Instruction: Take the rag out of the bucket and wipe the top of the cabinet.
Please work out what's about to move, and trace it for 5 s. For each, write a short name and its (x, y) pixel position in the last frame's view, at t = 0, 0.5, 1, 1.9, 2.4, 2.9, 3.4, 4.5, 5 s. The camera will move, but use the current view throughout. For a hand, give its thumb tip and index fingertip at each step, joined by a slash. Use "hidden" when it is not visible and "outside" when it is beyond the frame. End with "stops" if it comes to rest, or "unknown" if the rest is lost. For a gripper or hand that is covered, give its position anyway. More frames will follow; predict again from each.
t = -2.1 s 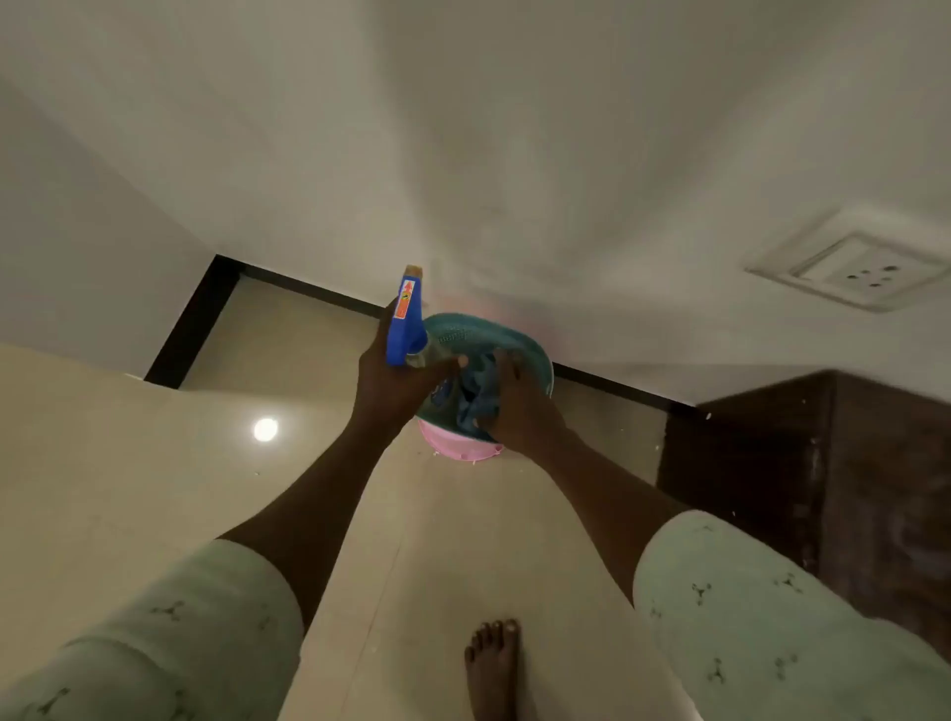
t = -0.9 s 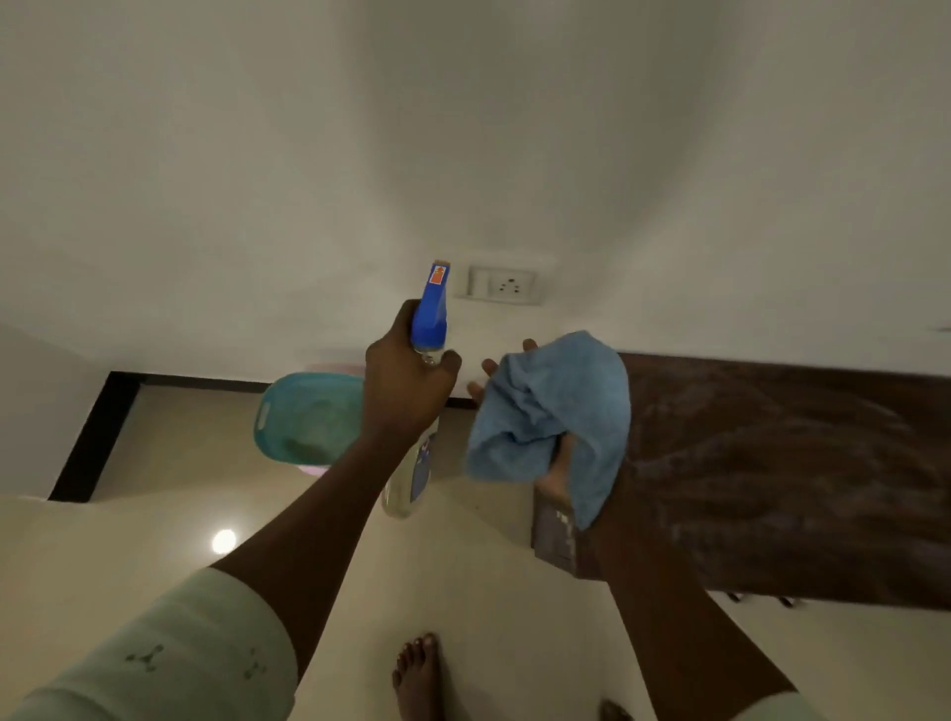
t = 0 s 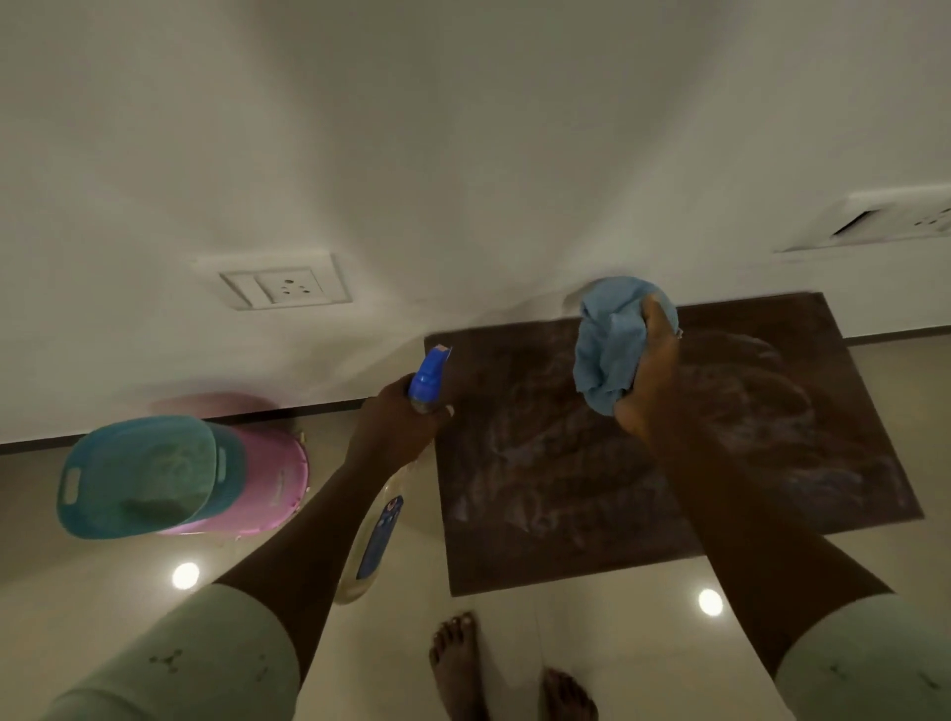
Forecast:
clear spray bottle with blue trigger: (391, 491) (359, 602) (347, 562) (360, 515) (364, 501) (361, 491) (352, 504) (443, 567) (425, 527)
blue cloth rag: (612, 342) (553, 425) (499, 501) (470, 490) (467, 433) (460, 374) (461, 361) (670, 353) (554, 462)
left hand: (452, 407)/(436, 400) (439, 541)/(431, 514) (408, 494)/(393, 487) (406, 439)/(395, 422) (406, 425)/(395, 416) (405, 415)/(392, 407) (400, 426)/(386, 407) (515, 524)/(506, 496) (484, 454)/(465, 439)

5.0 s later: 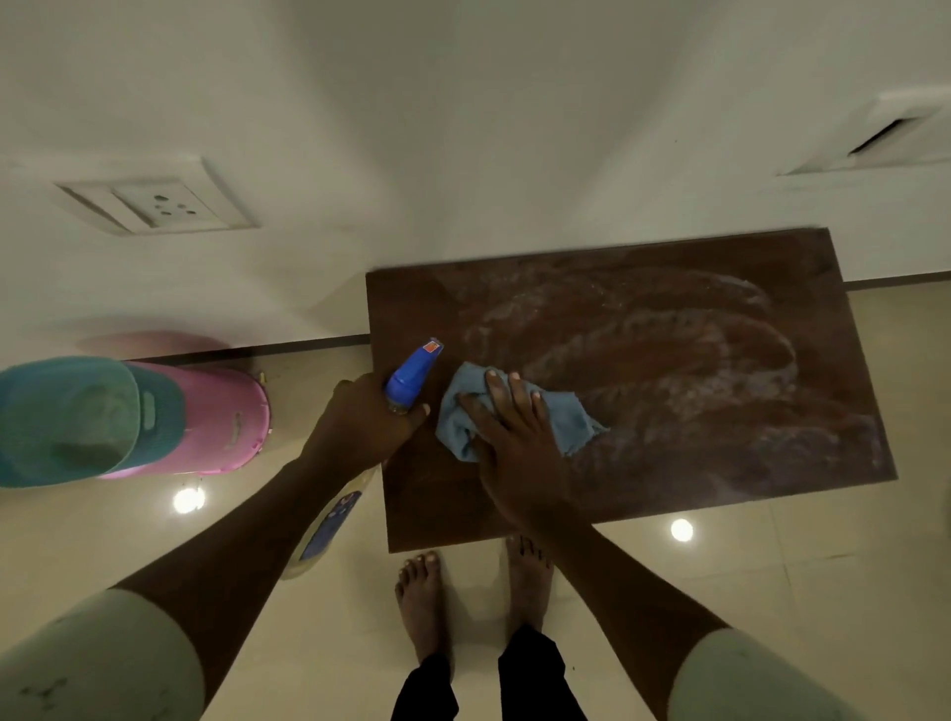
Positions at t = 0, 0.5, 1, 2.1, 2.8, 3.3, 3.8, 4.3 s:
clear spray bottle with blue trigger: (358, 483) (361, 454) (360, 436) (429, 505) (356, 510) (378, 491) (465, 419) (490, 457)
blue cloth rag: (505, 415) (504, 363) (512, 293) (521, 344) (507, 497) (502, 499) (679, 368) (751, 312)
left hand: (426, 406)/(407, 388) (418, 360)/(399, 351) (413, 347)/(393, 336) (439, 534)/(448, 494) (432, 446)/(415, 421) (448, 408)/(425, 392) (544, 346)/(519, 328) (578, 414)/(547, 372)
right hand: (477, 437)/(467, 393) (476, 378)/(476, 341) (491, 308)/(491, 269) (510, 368)/(498, 340) (481, 507)/(476, 454) (482, 514)/(463, 464) (681, 372)/(704, 356) (771, 306)/(768, 289)

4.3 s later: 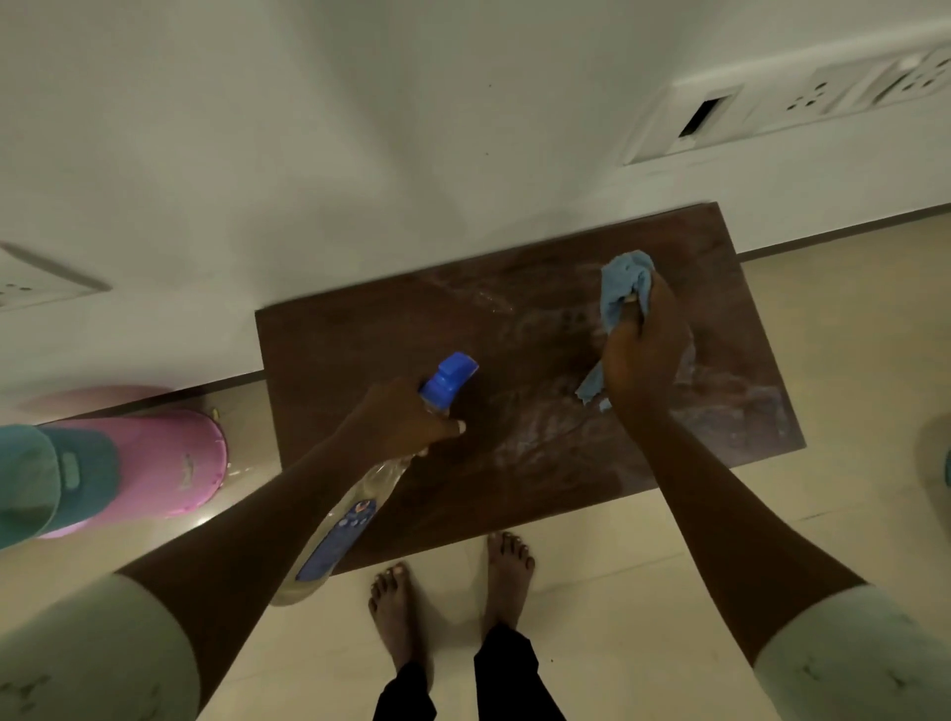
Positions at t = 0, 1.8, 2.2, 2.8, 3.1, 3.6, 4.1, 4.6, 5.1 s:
clear spray bottle with blue trigger: (379, 482) (341, 450) (348, 482) (358, 529) (362, 541) (372, 532) (421, 481) (485, 404) (471, 429)
blue cloth rag: (621, 305) (495, 284) (532, 309) (525, 388) (530, 483) (557, 467) (529, 430) (708, 272) (588, 276)
left hand: (461, 428)/(438, 388) (409, 369)/(389, 351) unknown
right hand: (634, 298)/(636, 279) (485, 288)/(474, 267) (521, 303)/(517, 297) (510, 401)/(505, 373) (502, 499)/(502, 459) (546, 500)/(547, 453) (520, 437)/(508, 402) (728, 246)/(722, 240) (559, 272)/(561, 242)

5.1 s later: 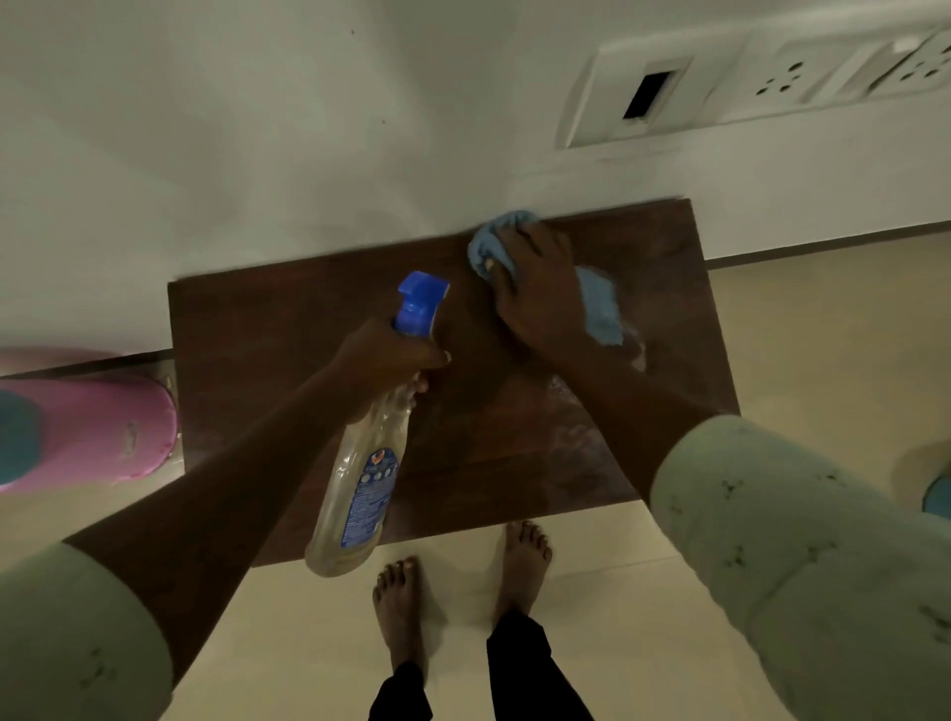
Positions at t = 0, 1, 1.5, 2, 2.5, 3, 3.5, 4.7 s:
clear spray bottle with blue trigger: (377, 431) (379, 508) (355, 503) (363, 493) (335, 473) (339, 454) (319, 442) (493, 437)
blue cloth rag: (532, 271) (583, 243) (544, 377) (527, 460) (587, 355) (483, 348) (440, 441) (679, 199)
left hand: (448, 360)/(431, 345) (484, 472)/(468, 442) (384, 535)/(382, 504) (404, 536)/(396, 511) (437, 419)/(422, 395) (419, 379)/(408, 358) (402, 357)/(386, 353) (594, 400)/(575, 355)
right hand: (499, 264)/(506, 230) (599, 250)/(590, 218) (521, 394)/(515, 353) (497, 478)/(510, 425) (585, 345)/(593, 310) (475, 357)/(453, 317) (432, 467)/(393, 430) (688, 223)/(686, 187)

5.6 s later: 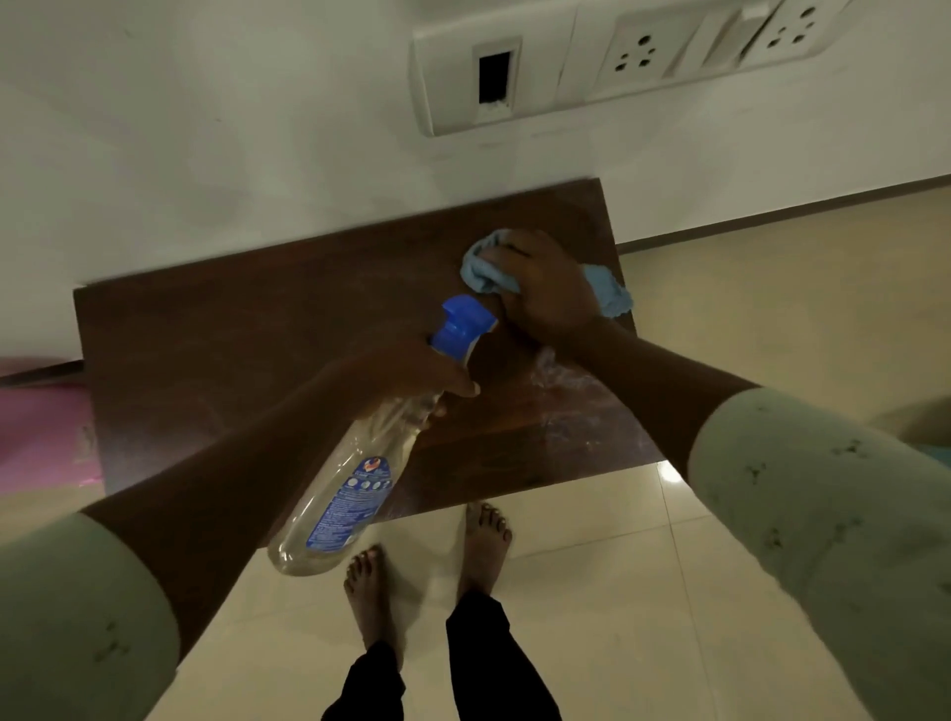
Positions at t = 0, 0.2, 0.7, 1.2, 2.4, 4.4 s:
clear spray bottle with blue trigger: (380, 440) (378, 458) (353, 479) (320, 452) (424, 533) (296, 537)
blue cloth rag: (520, 272) (562, 256) (494, 267) (584, 252) (671, 233) (431, 482)
left hand: (474, 395)/(461, 369) (479, 410)/(476, 381) (435, 432)/(437, 399) (398, 404)/(405, 362) (526, 496)/(517, 453) (362, 461)/(361, 441)
right hand: (498, 289)/(491, 259) (557, 269)/(550, 238) (454, 295)/(430, 264) (539, 231)/(548, 193) (699, 224)/(672, 207) (424, 508)/(415, 461)

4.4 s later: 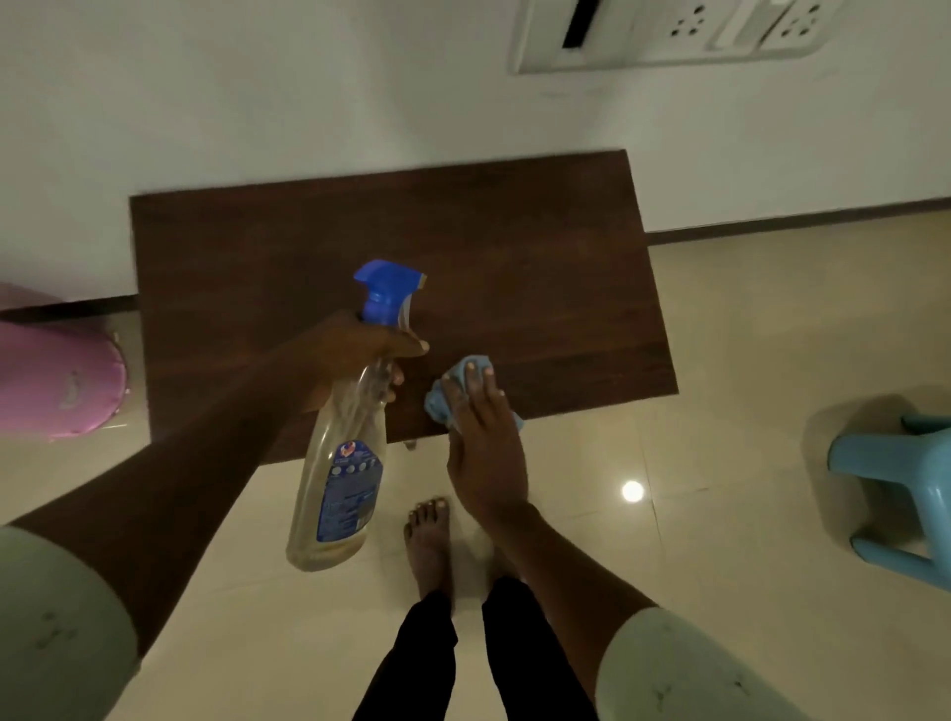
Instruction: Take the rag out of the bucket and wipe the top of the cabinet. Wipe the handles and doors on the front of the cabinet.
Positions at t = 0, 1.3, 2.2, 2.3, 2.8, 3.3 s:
clear spray bottle with blue trigger: (355, 416) (303, 462) (235, 638) (282, 629) (377, 548) (377, 532)
blue cloth rag: (467, 394) (552, 265) (474, 440) (504, 461) (497, 471) (464, 448)
left hand: (426, 344)/(416, 337) (367, 388)/(358, 385) (301, 572)/(302, 548) (346, 567)/(342, 546) (410, 497)/(401, 495) (407, 491)/(397, 488)
right hand: (458, 419)/(453, 373) (544, 266)/(558, 228) (480, 446)/(492, 418) (511, 462)/(523, 434) (511, 466)/(521, 444) (468, 450)/(485, 434)

